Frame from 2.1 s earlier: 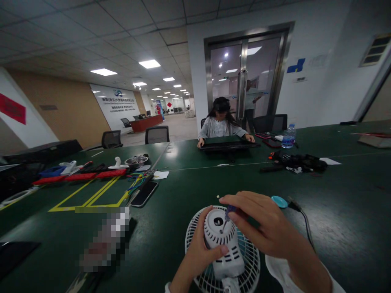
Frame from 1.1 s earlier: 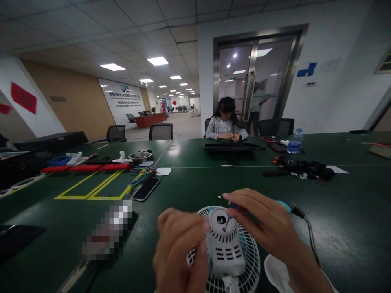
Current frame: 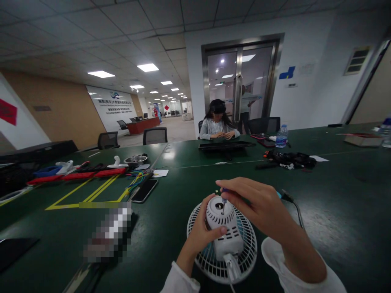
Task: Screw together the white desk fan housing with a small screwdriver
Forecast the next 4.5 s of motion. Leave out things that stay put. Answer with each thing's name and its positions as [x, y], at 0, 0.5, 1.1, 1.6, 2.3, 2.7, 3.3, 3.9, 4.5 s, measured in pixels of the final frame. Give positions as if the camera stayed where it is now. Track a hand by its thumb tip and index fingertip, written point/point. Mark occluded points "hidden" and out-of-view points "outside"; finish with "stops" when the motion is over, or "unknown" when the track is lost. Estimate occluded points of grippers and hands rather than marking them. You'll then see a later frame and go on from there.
small purple-handled screwdriver: [224, 198] [232, 197] [226, 194] [225, 195] [230, 193] stops
right hand: [226, 192]/[215, 186] [228, 193]/[228, 190] [225, 188]/[214, 173] [228, 190]/[217, 183] [224, 190]/[226, 186] [224, 189]/[222, 186] [231, 186]/[223, 179] [230, 185]/[229, 184] [225, 185]/[225, 183]

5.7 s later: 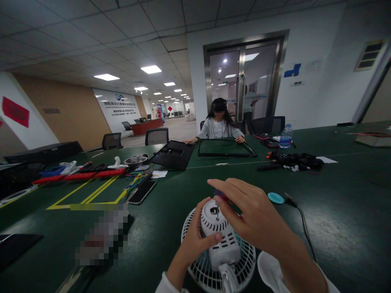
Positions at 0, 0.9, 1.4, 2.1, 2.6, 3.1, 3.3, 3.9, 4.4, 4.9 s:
right hand: [220, 197]/[208, 185] [217, 198]/[210, 192] [221, 192]/[214, 188] [219, 192]/[218, 194] [223, 192]/[211, 185] [223, 190]/[213, 183] [221, 190]/[215, 186] [218, 192]/[214, 191] [217, 191]/[210, 187] [217, 190]/[211, 184]

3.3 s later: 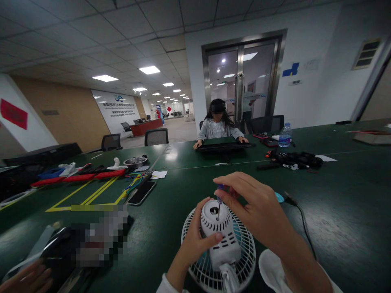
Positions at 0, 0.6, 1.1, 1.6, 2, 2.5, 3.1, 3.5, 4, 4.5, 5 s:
small purple-handled screwdriver: [220, 196] [219, 198] [219, 199] [219, 197] [257, 175] [262, 212] [253, 207] stops
round turquoise fan knob: [279, 197] [279, 197] [279, 197] [279, 197] [279, 197] [279, 197] [270, 197] hidden [213, 218] stops
right hand: [220, 189]/[213, 186] [217, 191]/[213, 191] [216, 191]/[209, 186] [216, 190]/[210, 184] [248, 165]/[244, 156] [248, 194]/[249, 191] [266, 192]/[270, 191] [229, 186]/[224, 181] [218, 206]/[208, 211] [213, 212]/[208, 213] [212, 211]/[208, 212]

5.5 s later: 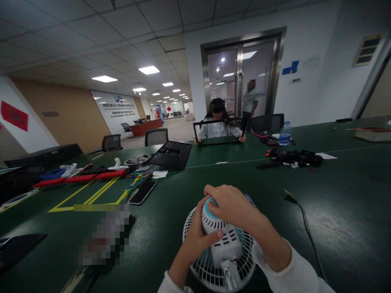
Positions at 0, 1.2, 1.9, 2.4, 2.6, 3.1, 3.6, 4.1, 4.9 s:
right hand: [212, 201]/[209, 200] [220, 209]/[206, 206] [213, 210]/[213, 205] [209, 201]/[213, 206] [206, 200]/[211, 201] [224, 204]/[209, 200] [222, 209]/[207, 204] [217, 211]/[207, 203] [210, 208]/[214, 204]

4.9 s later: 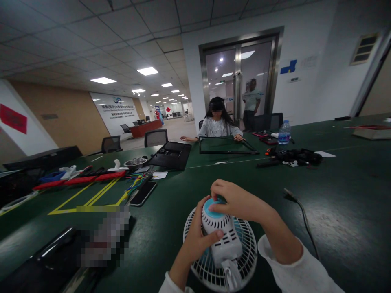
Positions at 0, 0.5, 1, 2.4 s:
white desk fan: [221, 241] [220, 241] [220, 241] [220, 249]
left hand: [222, 232]/[210, 199] [222, 232]/[210, 199] [221, 231]/[210, 198] [195, 254]/[180, 235]
right hand: [210, 208]/[214, 204] [209, 201]/[214, 203] [210, 202]/[214, 205] [205, 229]/[207, 202]

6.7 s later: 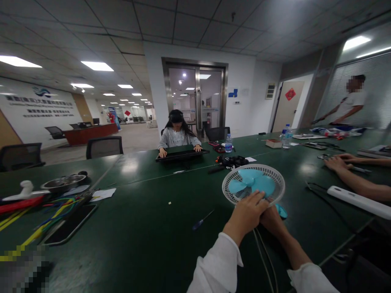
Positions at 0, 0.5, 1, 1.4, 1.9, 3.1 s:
white desk fan: [254, 190] [255, 188] [241, 192] [241, 193] [230, 186] [226, 187]
left hand: [264, 208]/[269, 204] [261, 202]/[269, 198] [235, 196]/[236, 184] [238, 199]/[241, 191] [219, 187]/[217, 183] [210, 189]/[208, 187]

